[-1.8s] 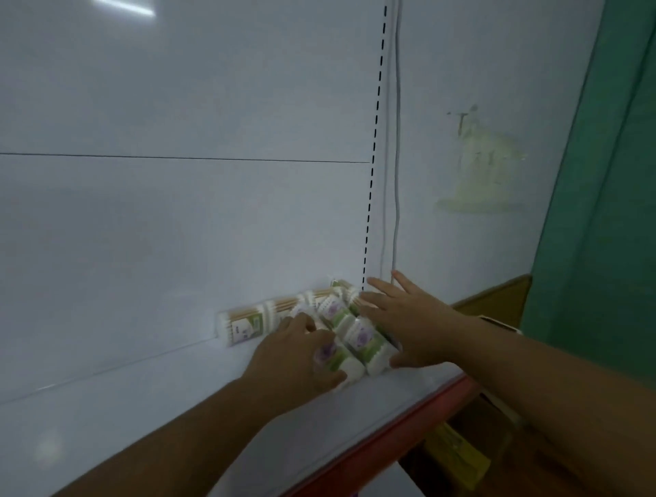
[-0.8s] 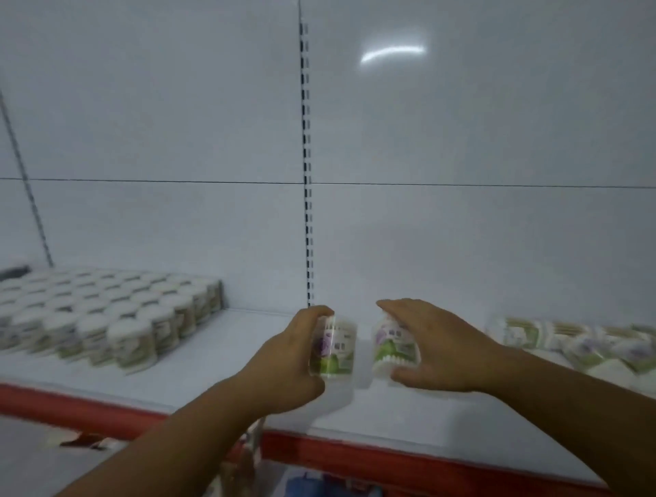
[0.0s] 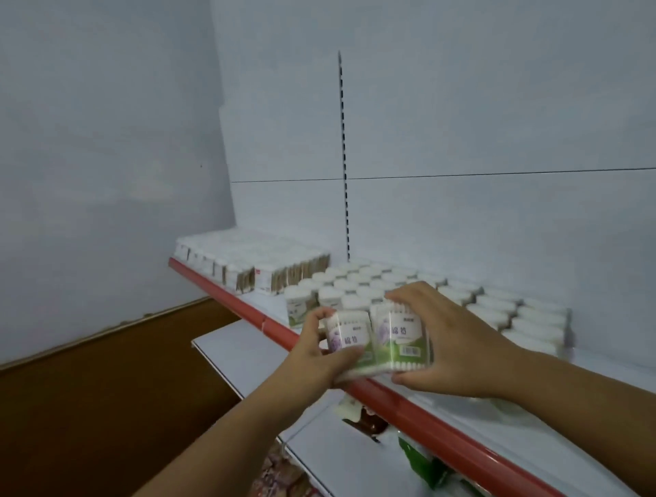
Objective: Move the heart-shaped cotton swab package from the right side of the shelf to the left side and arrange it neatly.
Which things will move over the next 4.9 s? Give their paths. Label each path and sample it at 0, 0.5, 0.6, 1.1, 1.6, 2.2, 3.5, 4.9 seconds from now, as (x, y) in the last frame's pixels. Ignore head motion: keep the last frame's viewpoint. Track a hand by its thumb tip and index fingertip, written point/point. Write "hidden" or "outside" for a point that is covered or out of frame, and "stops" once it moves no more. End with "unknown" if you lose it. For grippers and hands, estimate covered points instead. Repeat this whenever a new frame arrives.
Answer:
heart-shaped cotton swab package: (351, 341) (315, 300) (316, 301) (318, 304) (324, 311) (323, 311) (312, 313) (312, 313)
heart-shaped cotton swab package: (400, 336) (348, 316) (345, 318) (340, 327) (339, 322) stops
left hand: (361, 354)/(345, 317) (319, 314)/(312, 279) (322, 315)/(313, 281) (323, 315)/(320, 290) (327, 319)/(337, 285) (322, 320)/(338, 290) (386, 263)/(400, 251) unknown
right hand: (387, 379)/(375, 295) (330, 351)/(329, 286) (324, 352)/(326, 294) (316, 358)/(330, 301) (320, 326)/(334, 300) (320, 328)/(336, 296) (397, 296)/(420, 271) unknown

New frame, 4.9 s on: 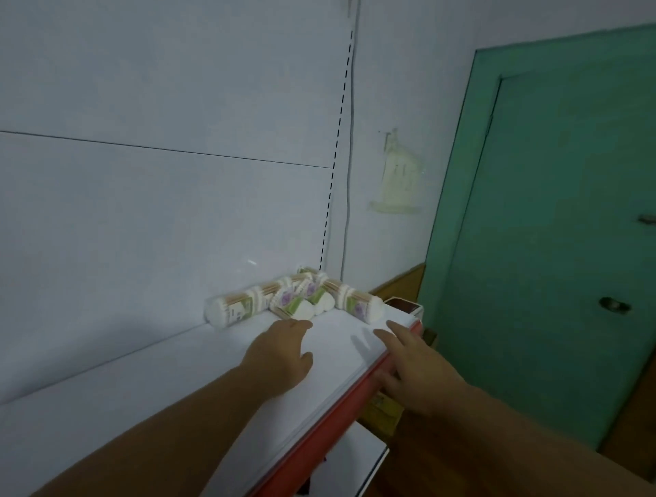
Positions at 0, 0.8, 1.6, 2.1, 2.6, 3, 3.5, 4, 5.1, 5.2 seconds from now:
heart-shaped cotton swab package: (292, 305) (300, 305) (310, 303) (179, 389) hidden hidden hidden hidden hidden hidden
left hand: (310, 347)/(309, 317) (303, 311)/(275, 297) (314, 318)/(291, 301) (182, 404)/(136, 361) unknown
right hand: (368, 367)/(370, 322) (365, 311)/(370, 302) (374, 303)/(376, 298) (356, 307)/(360, 298) unknown

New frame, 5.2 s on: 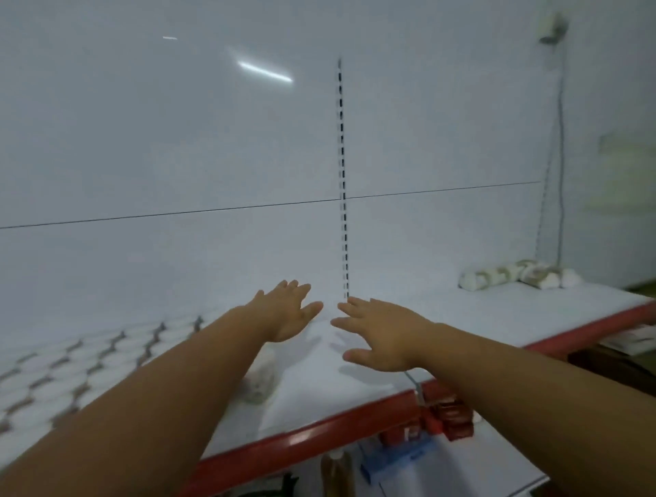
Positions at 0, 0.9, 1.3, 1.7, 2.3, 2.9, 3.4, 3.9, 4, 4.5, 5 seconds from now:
heart-shaped cotton swab package: (539, 278) (539, 278) (539, 276) (535, 273) (536, 271) (463, 299) (404, 415) (233, 399) (233, 397) (221, 394) (229, 403)
heart-shaped cotton swab package: (563, 276) (563, 276) (565, 275) (557, 275) (555, 285) (529, 273) (462, 368) (302, 376) (283, 378) (260, 386) (260, 393)
left hand: (318, 303)/(307, 282) (541, 302)/(527, 286) (553, 272)/(532, 280) (552, 270)/(534, 289) (557, 280)/(533, 272) (486, 313)/(452, 293) (439, 441)/(384, 389) (262, 431)/(210, 373) (253, 426)/(209, 364) (239, 415)/(210, 353) (245, 415)/(227, 354)
right hand: (340, 348)/(328, 310) (599, 315)/(587, 292) (571, 277)/(571, 269) (566, 268)/(564, 276) (569, 267)/(569, 273) (549, 247)/(538, 261) (488, 327)/(446, 351) (303, 372)/(287, 347) (287, 383)/(270, 350) (258, 401)/(249, 361) (253, 407)/(240, 349)

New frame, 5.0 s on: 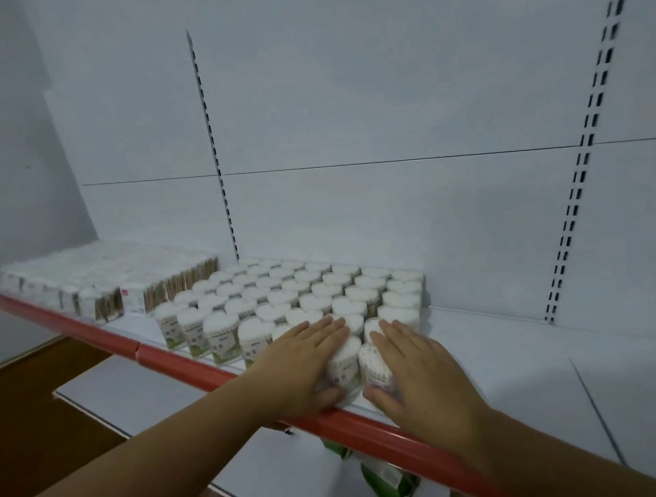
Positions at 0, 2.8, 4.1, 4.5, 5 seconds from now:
heart-shaped cotton swab package: hidden (477, 297) (465, 282) (467, 283) (452, 279)
heart-shaped cotton swab package: hidden outside (476, 298) (484, 298) (454, 293)
left hand: (352, 384)/(354, 317) (471, 299)/(484, 271) (470, 310)/(435, 266) (485, 306)/(480, 283) (527, 319)/(530, 294)
right hand: (358, 383)/(365, 318) outside (477, 318)/(472, 282) (471, 310)/(459, 287) (531, 331)/(521, 298)

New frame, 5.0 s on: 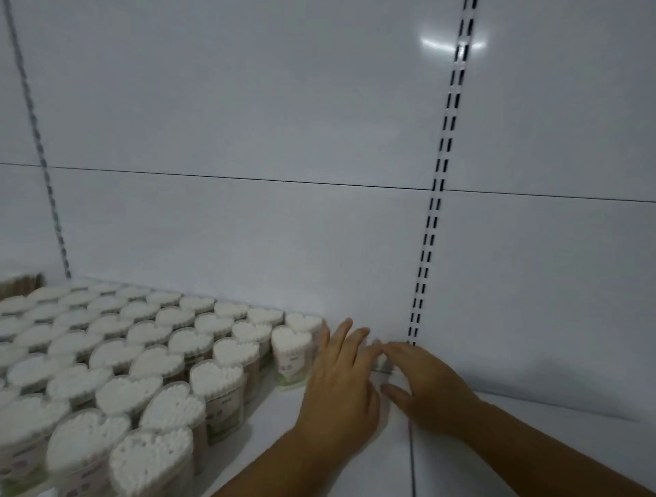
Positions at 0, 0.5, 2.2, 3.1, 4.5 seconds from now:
left hand: (368, 381)/(379, 348) outside unknown
right hand: (381, 389)/(379, 347) outside unknown

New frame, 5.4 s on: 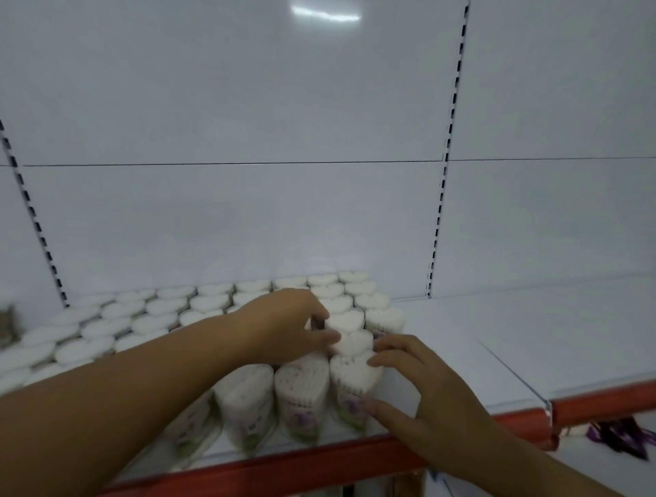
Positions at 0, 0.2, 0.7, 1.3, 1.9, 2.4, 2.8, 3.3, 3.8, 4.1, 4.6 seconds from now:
left hand: (343, 334)/(333, 324) (336, 405)/(314, 338) (323, 408)/(320, 335) (294, 338)/(299, 315) (272, 324)/(278, 300) (278, 323)/(278, 301) (214, 347)/(212, 314) (131, 354)/(139, 320) outside/(11, 339) (34, 319)/(70, 326) (55, 300)/(74, 313)
right hand: (363, 405)/(360, 367) (345, 402)/(342, 348) (354, 409)/(343, 345) (306, 402)/(284, 361) (322, 368)/(320, 314) (320, 397)/(321, 328) (323, 393)/(323, 317) (210, 384)/(224, 316) outside outside outside

